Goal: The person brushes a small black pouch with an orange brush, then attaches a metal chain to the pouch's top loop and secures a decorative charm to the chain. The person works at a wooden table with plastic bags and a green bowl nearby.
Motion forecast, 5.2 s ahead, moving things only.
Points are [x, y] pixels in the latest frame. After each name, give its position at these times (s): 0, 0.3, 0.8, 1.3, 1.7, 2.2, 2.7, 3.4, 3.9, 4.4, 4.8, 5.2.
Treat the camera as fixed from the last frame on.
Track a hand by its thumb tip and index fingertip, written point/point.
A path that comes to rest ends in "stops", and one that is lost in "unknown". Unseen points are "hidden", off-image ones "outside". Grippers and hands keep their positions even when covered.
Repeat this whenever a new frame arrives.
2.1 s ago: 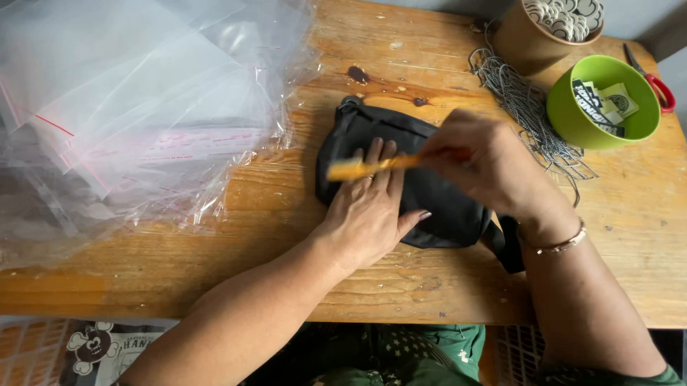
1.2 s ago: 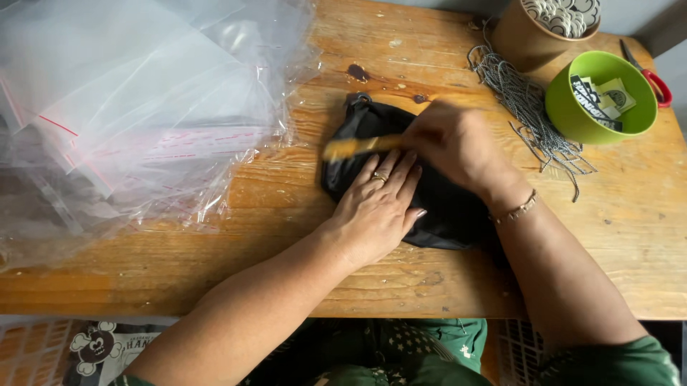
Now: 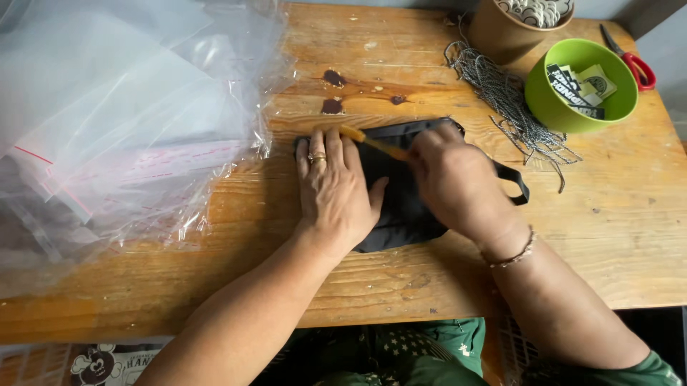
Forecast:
small black pouch with white Shanks patch: [389, 184] [387, 179] [379, 176] [369, 178] [382, 190] [382, 195] [379, 193] [370, 188] [370, 186] [369, 180] stops
orange toothbrush: [393, 151] [502, 105] [425, 128] [393, 161] [472, 103] [440, 129] [414, 128] [459, 120] [428, 148] [481, 114] [475, 135] [476, 127]
left hand: [384, 183]/[346, 138] [378, 177]/[331, 150] [376, 179]/[328, 158] [377, 181]/[327, 165] [379, 184]/[320, 178] [405, 209]/[390, 160] [410, 209]/[384, 162] [401, 197]/[367, 153] [407, 203]/[359, 148] [387, 253]/[359, 123] stops
right hand: [411, 158]/[417, 156] [518, 116]/[524, 113] [442, 134]/[450, 131] [406, 165]/[409, 161] [495, 114]/[496, 116] [463, 134]/[469, 135] [432, 132]/[440, 126] [469, 127]/[479, 128] [448, 147]/[449, 146] [497, 123]/[507, 118] [489, 146]/[493, 141] [492, 132]/[493, 128]

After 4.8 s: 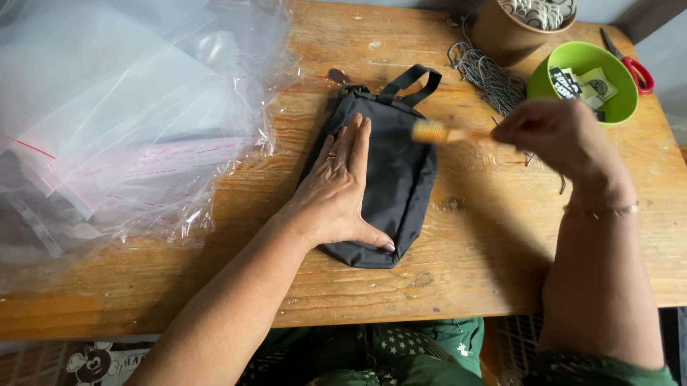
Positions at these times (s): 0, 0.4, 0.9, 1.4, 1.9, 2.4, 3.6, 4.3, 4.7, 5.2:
small black pouch with white Shanks patch: [372, 179] [371, 178] [366, 173] [352, 153] [351, 144] [351, 145] [383, 173] [373, 169] [389, 166] [439, 122]
orange toothbrush: [478, 134] [479, 125] [466, 125] [439, 194] [445, 164] [482, 140] [433, 130] [381, 161] [453, 108] [615, 40]
left hand: [388, 250]/[364, 120] [386, 252]/[364, 122] [425, 216]/[385, 135] [381, 232]/[377, 154] [356, 201]/[379, 160] [349, 197]/[383, 162] [413, 216]/[388, 205] [421, 221]/[430, 195] [383, 153]/[372, 139] [361, 136]/[334, 89]
right hand: [492, 145]/[496, 140] [494, 131]/[495, 127] [484, 134]/[483, 130] [450, 196]/[453, 193] [459, 167]/[465, 160] [489, 146]/[517, 147] [453, 136]/[453, 132] [402, 164]/[401, 157] [451, 132]/[463, 100] [511, 90]/[560, 68]

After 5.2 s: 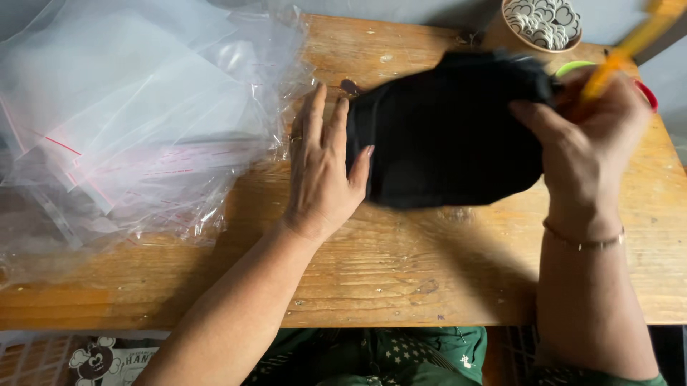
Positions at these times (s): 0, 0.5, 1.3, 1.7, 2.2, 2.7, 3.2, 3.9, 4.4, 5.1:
small black pouch with white Shanks patch: [445, 134] [412, 141] [403, 158] [404, 169] [404, 170] [405, 172] stops
orange toothbrush: [614, 62] [421, 180] [413, 157] [428, 127] [454, 119] [453, 118] [464, 104] [462, 105] [447, 117] [466, 99]
left hand: [370, 145]/[346, 100] [355, 136]/[348, 119] [413, 219]/[388, 217] [401, 207]/[379, 216] [323, 136]/[325, 131] [349, 156]/[350, 147] [346, 162]/[350, 158] [363, 159]/[365, 161] [353, 159]/[346, 157] [347, 162]/[330, 128]
right hand: [515, 106]/[561, 87] [416, 202]/[425, 173] [434, 162]/[426, 155] [443, 135]/[444, 128] [446, 145]/[466, 126] [449, 144]/[469, 128] [451, 139]/[469, 127] [452, 137]/[469, 123] [444, 129]/[465, 121] [473, 108]/[489, 110]

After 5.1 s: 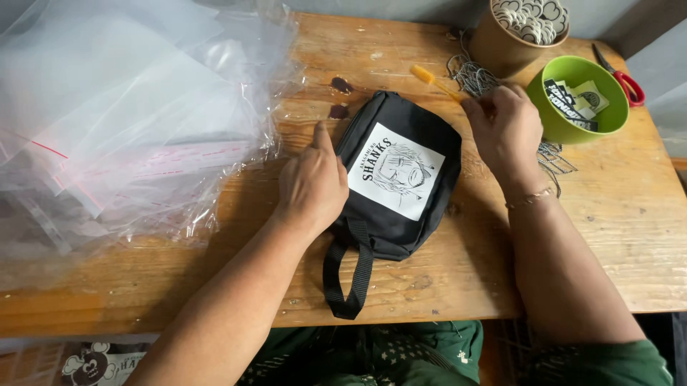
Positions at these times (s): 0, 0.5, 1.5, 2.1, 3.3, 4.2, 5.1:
small black pouch with white Shanks patch: [396, 174] [391, 177] [382, 179] [382, 178] [390, 212] [384, 214] [375, 226]
orange toothbrush: [457, 96] [429, 156] [461, 145] [459, 131] [473, 145] stops
left hand: [340, 161]/[322, 127] [393, 197]/[347, 106] [372, 221]/[331, 136] [373, 205]/[324, 122] [399, 135]/[398, 121] [410, 137]/[403, 141] [391, 155]/[385, 151]
right hand: [464, 105]/[480, 107] [439, 155]/[460, 161] [475, 148]/[485, 147] [471, 139]/[478, 142] [407, 144]/[418, 106] [420, 153]/[440, 132] [412, 161]/[417, 144]

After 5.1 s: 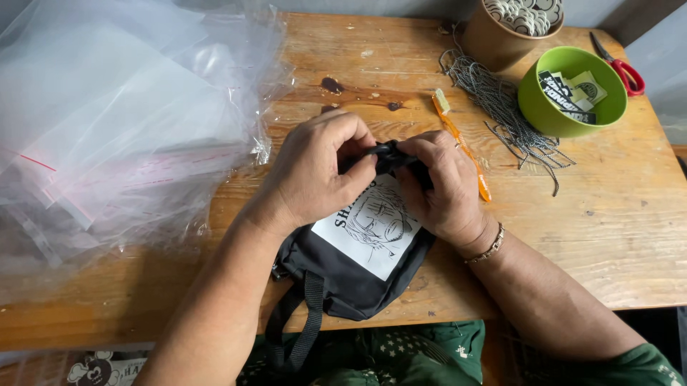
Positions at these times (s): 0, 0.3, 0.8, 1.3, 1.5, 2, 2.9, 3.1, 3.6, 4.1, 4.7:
small black pouch with white Shanks patch: [363, 229] [368, 227] [367, 229] [366, 230] [367, 228] [363, 235] [367, 232] [373, 218] [394, 158] [380, 151] [364, 123]
left hand: [376, 157]/[370, 153] [388, 153]/[378, 154] [384, 148]/[383, 143] [393, 162]/[394, 138] [389, 160]/[397, 140] [381, 162]/[393, 142] [388, 162]/[396, 118] [387, 157]/[369, 92] [335, 174]/[319, 118] [376, 162]/[338, 89] [340, 139]/[315, 149]
right hand: [400, 162]/[403, 145] [403, 159]/[407, 134] [402, 159]/[401, 146] [396, 158]/[400, 149] [396, 155]/[399, 149] [394, 163]/[396, 154] [402, 158]/[401, 142] [415, 148]/[417, 127] [472, 101]/[499, 89] [385, 129]/[388, 86] [361, 157]/[374, 134]

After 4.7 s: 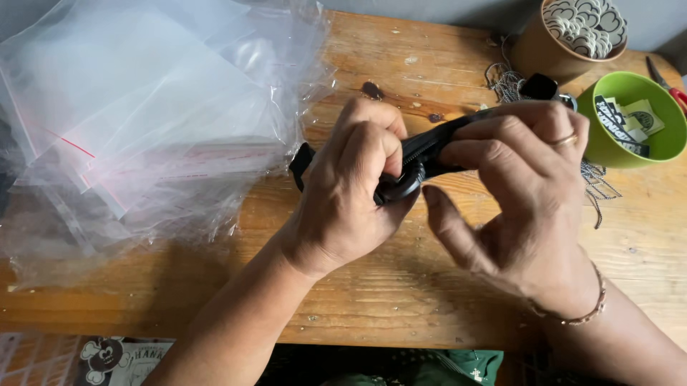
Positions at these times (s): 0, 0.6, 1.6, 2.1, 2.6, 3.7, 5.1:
small black pouch with white Shanks patch: [435, 150] [447, 150] [468, 163] [462, 142] [421, 140] [390, 230] [407, 260]
left hand: [403, 162]/[382, 174] [396, 151]/[380, 145] [431, 179]/[407, 172] [415, 154]/[389, 156] [359, 131]/[373, 114] [397, 134]/[379, 173] [417, 166]/[419, 185]
right hand: [427, 185]/[440, 161] [444, 165]/[444, 173] [437, 169]/[449, 166] [405, 190]/[410, 175] [506, 176]/[474, 107] [419, 163]/[429, 148] [415, 150]/[412, 143]

